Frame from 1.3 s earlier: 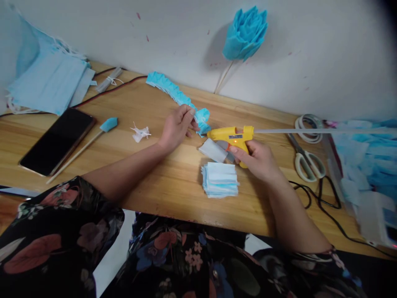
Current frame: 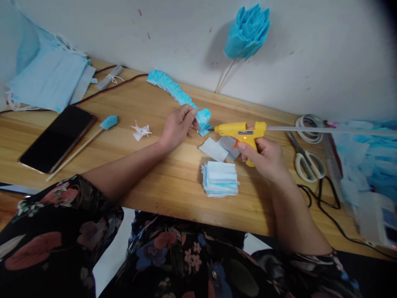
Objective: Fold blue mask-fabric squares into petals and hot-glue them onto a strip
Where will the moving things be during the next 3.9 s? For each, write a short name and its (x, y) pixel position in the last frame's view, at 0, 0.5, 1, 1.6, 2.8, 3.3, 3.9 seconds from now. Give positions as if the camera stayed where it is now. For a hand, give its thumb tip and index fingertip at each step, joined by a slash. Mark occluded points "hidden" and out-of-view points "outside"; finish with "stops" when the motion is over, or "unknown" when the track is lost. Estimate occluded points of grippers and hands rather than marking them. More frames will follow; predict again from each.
yellow hot glue gun: (245, 132) (239, 134) (244, 131) (245, 131) (237, 136) (235, 136) (244, 133)
right hand: (234, 143)/(243, 155) (231, 145)/(241, 154) (234, 141)/(244, 152) (236, 141)/(244, 151) (229, 147)/(237, 155) (228, 147)/(236, 154) (235, 144)/(236, 149)

